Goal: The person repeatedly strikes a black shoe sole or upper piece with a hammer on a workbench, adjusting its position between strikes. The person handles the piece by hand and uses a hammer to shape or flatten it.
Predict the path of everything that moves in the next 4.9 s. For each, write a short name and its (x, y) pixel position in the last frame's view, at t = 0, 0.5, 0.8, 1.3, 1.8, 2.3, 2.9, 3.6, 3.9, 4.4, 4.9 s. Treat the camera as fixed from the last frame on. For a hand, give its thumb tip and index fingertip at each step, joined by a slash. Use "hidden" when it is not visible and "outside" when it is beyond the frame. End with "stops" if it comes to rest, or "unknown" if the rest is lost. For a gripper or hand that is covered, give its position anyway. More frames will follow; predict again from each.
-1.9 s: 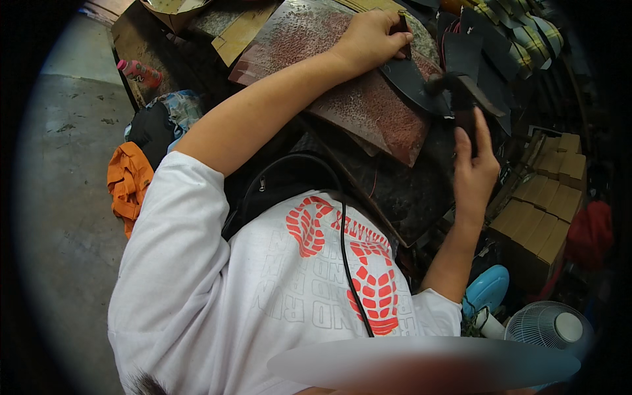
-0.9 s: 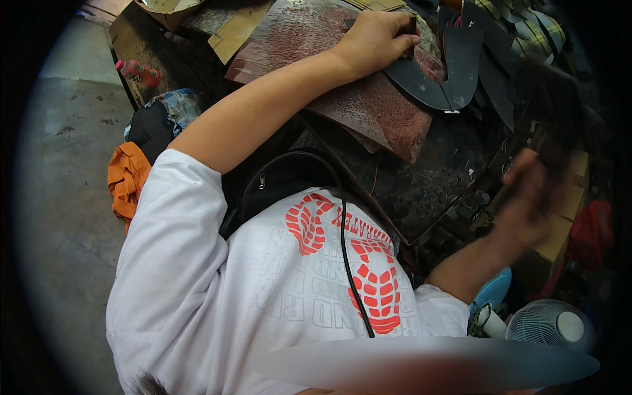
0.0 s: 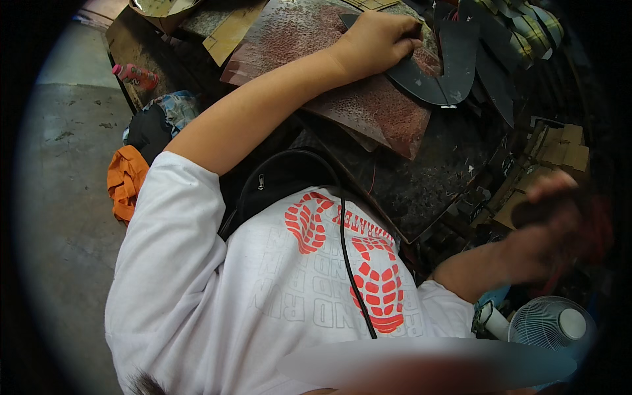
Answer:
claw hammer with dark handle: (578, 207) (457, 108) (520, 115) (459, 108) (455, 103) (453, 91) (452, 90) (453, 92) (455, 91) (569, 160) (452, 89)
small metal hole punch: (417, 35) (407, 31) (413, 35) (409, 34) (385, 10) (408, 15) (396, 22) (391, 18) (387, 13) (411, 23) (393, 20)
black U-shaped leather shoe upper: (439, 87) (426, 86) (438, 88) (427, 87) (419, 76) (416, 68) (414, 69) (412, 65) (410, 65) (427, 66) (412, 66)
left hand: (419, 42)/(420, 32) (409, 32)/(404, 35) (414, 40)/(409, 40) (409, 31)/(409, 31) (386, 14)/(381, 17) (406, 24)/(404, 27) (398, 23)/(394, 24) (396, 19)/(394, 20) (392, 10)/(391, 16) (410, 32)/(411, 26) (396, 19)/(395, 23)
right hand: (564, 204)/(553, 157) (449, 130)/(467, 108) (514, 155)/(520, 128) (454, 130)/(470, 111) (451, 123)/(468, 104) (449, 110)/(465, 91) (450, 111)/(466, 91) (452, 112)/(468, 92) (453, 110)/(469, 91) (564, 140)/(535, 96) (449, 109)/(464, 85)

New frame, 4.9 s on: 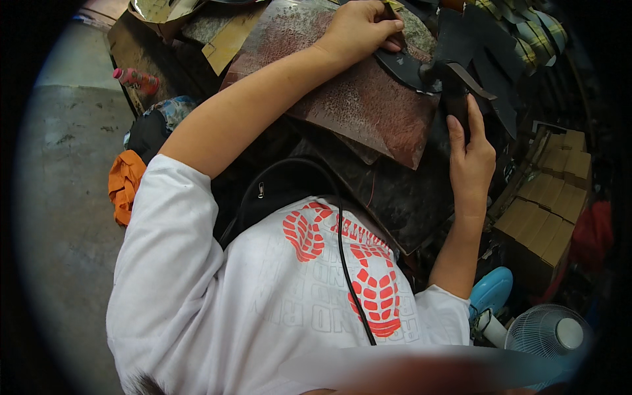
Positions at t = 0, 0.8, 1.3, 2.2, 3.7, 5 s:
claw hammer with dark handle: (455, 100) (482, 96) (470, 99) (460, 105) (583, 213) (461, 98)
small metal hole punch: (396, 27) (429, 42) (407, 32) (411, 34) (437, 38) (432, 33)
black U-shaped leather shoe upper: (415, 74) (429, 74) (420, 75) (418, 74) (433, 72) (423, 68)
left hand: (399, 25)/(397, 29) (422, 48)/(424, 39) (409, 34)/(402, 35) (414, 35)/(408, 37) (437, 52)/(433, 42) (431, 45)/(419, 38)
right hand: (451, 120)/(467, 96) (469, 120)/(486, 97) (467, 127)/(482, 105) (460, 129)/(474, 110) (591, 221)/(582, 166) (456, 116)/(470, 95)

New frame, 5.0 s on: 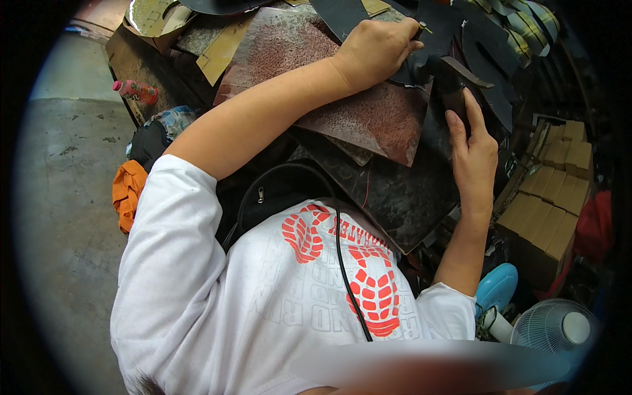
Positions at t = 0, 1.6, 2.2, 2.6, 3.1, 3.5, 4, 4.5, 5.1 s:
claw hammer with dark handle: (452, 94) (445, 81) (439, 79) (466, 85) (543, 114) (439, 56) (426, 54) (427, 62) (450, 95)
small metal hole punch: (419, 31) (399, 27) (388, 30) (409, 14) (415, 4) (390, 25) (385, 20) (394, 16) (363, 3)
black U-shaped leather shoe upper: (413, 67) (391, 69) (386, 67) (394, 55) (417, 52) (397, 62) (388, 62) (389, 69) (392, 55)
left hand: (418, 43)/(407, 37) (406, 35)/(392, 32) (399, 36)/(394, 32) (404, 29)/(395, 21) (401, 10)/(399, 5) (393, 36)/(395, 23) (392, 36)/(388, 24) (398, 34)/(394, 25) (373, 11)/(376, 15)
right hand: (448, 113)/(462, 91) (446, 96)/(455, 79) (437, 94)/(450, 73) (462, 104)/(472, 86) (527, 141)/(551, 113) (436, 72)/(447, 52) (423, 66)/(434, 46) (423, 79)/(438, 58) (447, 108)/(460, 88)

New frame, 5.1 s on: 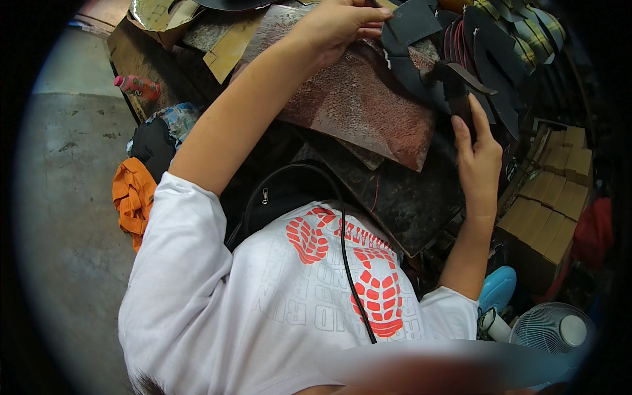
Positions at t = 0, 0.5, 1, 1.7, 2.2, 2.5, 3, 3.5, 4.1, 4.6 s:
claw hammer with dark handle: (458, 101) (458, 103) (450, 93) (451, 94) (528, 86) (455, 95) (456, 94) (485, 86) (460, 99) (459, 103)
small metal hole punch: (375, 6) (395, 9) (403, 19) (393, 25) (430, 35) (391, 20) (400, 27) (430, 39) (391, 21) (395, 16)
black U-shaped leather shoe upper: (403, 59) (408, 56) (395, 52) (398, 55) (423, 73) (398, 57) (401, 58) (422, 72) (408, 51) (408, 49)
left hand: (385, 14)/(388, 18) (401, 21)/(401, 21) (408, 17)/(402, 18) (396, 25)/(394, 29) (423, 41)/(421, 33) (394, 19)/(392, 24) (401, 27)/(396, 30) (423, 42)/(422, 36) (384, 13)/(388, 17) (404, 26)/(405, 32)
right hand: (455, 114)/(468, 95) (452, 120)/(468, 98) (450, 109)/(467, 86) (448, 118)/(464, 93) (516, 105)/(526, 95) (452, 118)/(467, 91) (457, 118)/(471, 93) (486, 107)/(493, 92) (456, 117)/(469, 100) (456, 121)/(468, 101)

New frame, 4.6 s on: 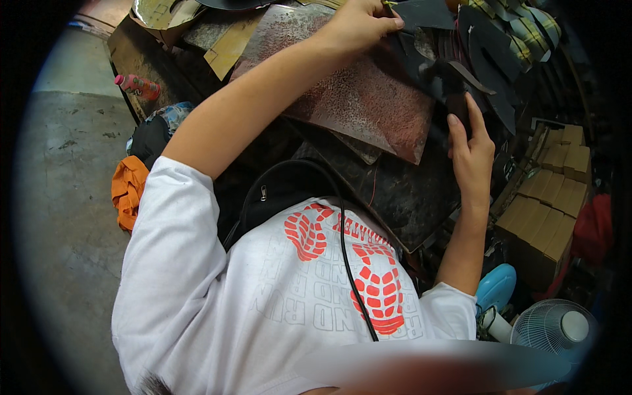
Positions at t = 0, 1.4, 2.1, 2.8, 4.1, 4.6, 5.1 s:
claw hammer with dark handle: (455, 99) (448, 91) (470, 83) (455, 94) (579, 186) (459, 102) (579, 189)
small metal hole punch: (391, 15) (386, 20) (414, 28) (395, 26) (414, 26) (401, 27) (408, 33)
black U-shaped leather shoe upper: (405, 47) (392, 51) (406, 65) (397, 58) (409, 67) (401, 62) (408, 66)
left hand: (400, 25)/(401, 31) (389, 21)/(387, 27) (412, 37)/(407, 32) (395, 22)/(389, 28) (417, 38)/(415, 32) (403, 24)/(401, 32) (407, 29)/(399, 33)
right hand: (452, 116)/(464, 98) (446, 109)/(460, 85) (465, 100)/(478, 76) (456, 113)/(468, 88) (575, 154)/(578, 112) (459, 122)/(473, 98) (583, 178)/(577, 152)

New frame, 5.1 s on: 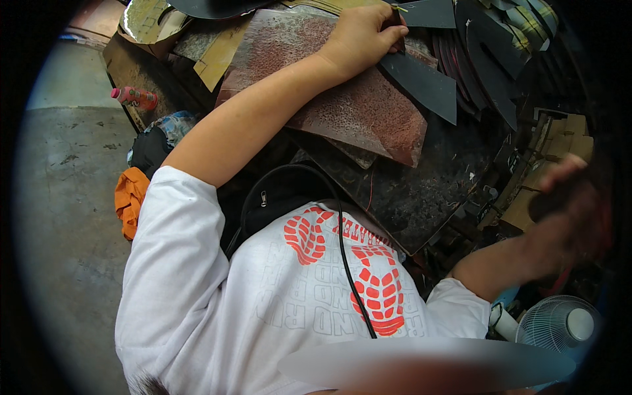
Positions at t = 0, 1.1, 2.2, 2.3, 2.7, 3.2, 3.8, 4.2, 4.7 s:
claw hammer with dark handle: (583, 188) (455, 99) (422, 115) (429, 118) (432, 111) (431, 110) (431, 109) (581, 209) (437, 111)
small metal hole punch: (399, 29) (382, 7) (366, 21) (360, 14) (358, 8) (374, 8) (363, 31) (383, 30) (359, 28)
black U-shaped leather shoe upper: (401, 63) (388, 44) (379, 49) (372, 49) (368, 44) (363, 52) (366, 60) (375, 67) (369, 62)
left hand: (398, 25)/(390, 29) (383, 5)/(383, 11) (369, 20)/(368, 21) (364, 10)/(363, 10) (359, 5)/(358, 7) (373, 7)/(370, 7) (368, 29)/(367, 28) (389, 42)/(384, 32) (367, 27)/(366, 29)
right hand: (587, 177)/(580, 147) (453, 117)/(467, 95) (425, 133)/(429, 110) (437, 134)/(442, 109) (434, 133)/(446, 105) (429, 132)/(443, 104) (430, 133)/(444, 107) (583, 191)/(585, 123) (433, 134)/(449, 102)

